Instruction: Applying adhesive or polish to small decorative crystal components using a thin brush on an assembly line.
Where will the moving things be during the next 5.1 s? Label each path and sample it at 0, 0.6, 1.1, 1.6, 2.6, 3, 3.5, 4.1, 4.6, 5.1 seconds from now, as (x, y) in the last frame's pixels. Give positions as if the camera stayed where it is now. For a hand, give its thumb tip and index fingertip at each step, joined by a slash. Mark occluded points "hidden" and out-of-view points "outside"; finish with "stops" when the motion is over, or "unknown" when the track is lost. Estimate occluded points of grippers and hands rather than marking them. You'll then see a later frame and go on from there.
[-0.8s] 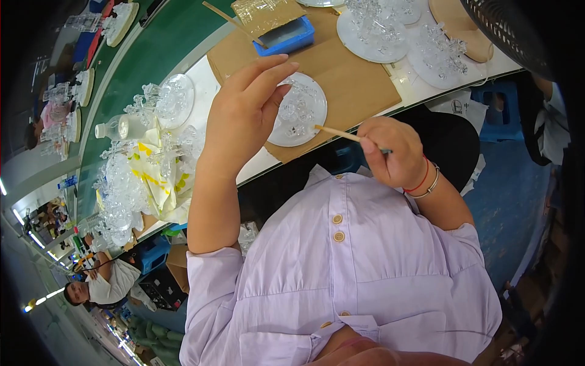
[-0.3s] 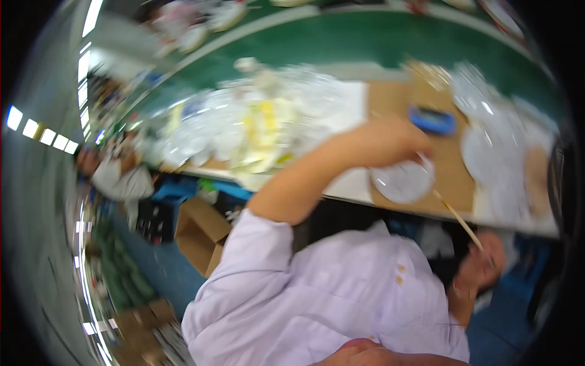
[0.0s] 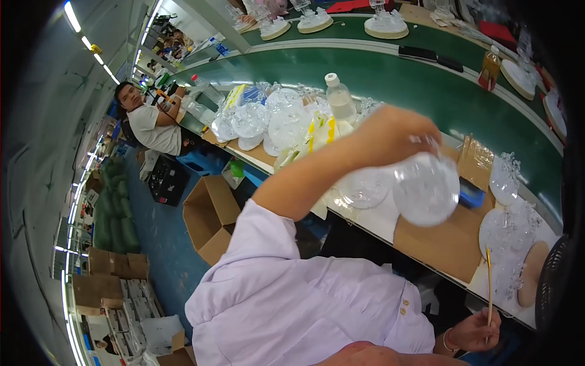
thin wooden brush: (490, 291) (476, 262) (473, 257) (482, 245) (477, 191) (476, 194) (484, 205) (450, 268) (433, 245) (433, 240)
crystal cross ornament on round base: (425, 186) (441, 90) (517, 165) stops
crystal cross ornament on round base: (370, 112) (370, 112) (370, 112) (401, 124) (424, 205) stops
left hand: (431, 151)/(435, 141) (430, 66)/(427, 60) (387, 99)/(384, 81) (392, 104)/(389, 89) (414, 189)/(416, 181) stops
right hand: (487, 335)/(494, 323) (461, 308)/(471, 296) (460, 298)/(469, 290) (481, 267)/(487, 261) (479, 191)/(484, 191) (480, 196)/(484, 196) (493, 213)/(494, 213) (453, 288)/(458, 285) (428, 266)/(436, 264) (429, 259)/(435, 258)

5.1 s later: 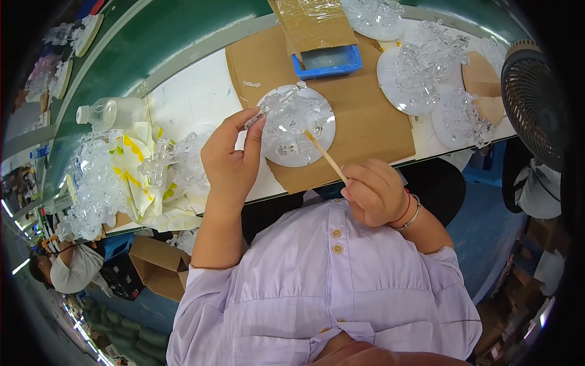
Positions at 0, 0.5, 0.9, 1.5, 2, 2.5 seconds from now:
thin wooden brush: (331, 162) (333, 128) (332, 131) (319, 144) (312, 144) (298, 166)
right hand: (345, 185)/(351, 185) (328, 122)/(343, 125) (340, 126)/(346, 124) (335, 147)/(338, 140) (322, 146)/(323, 141) (310, 192)/(312, 193)

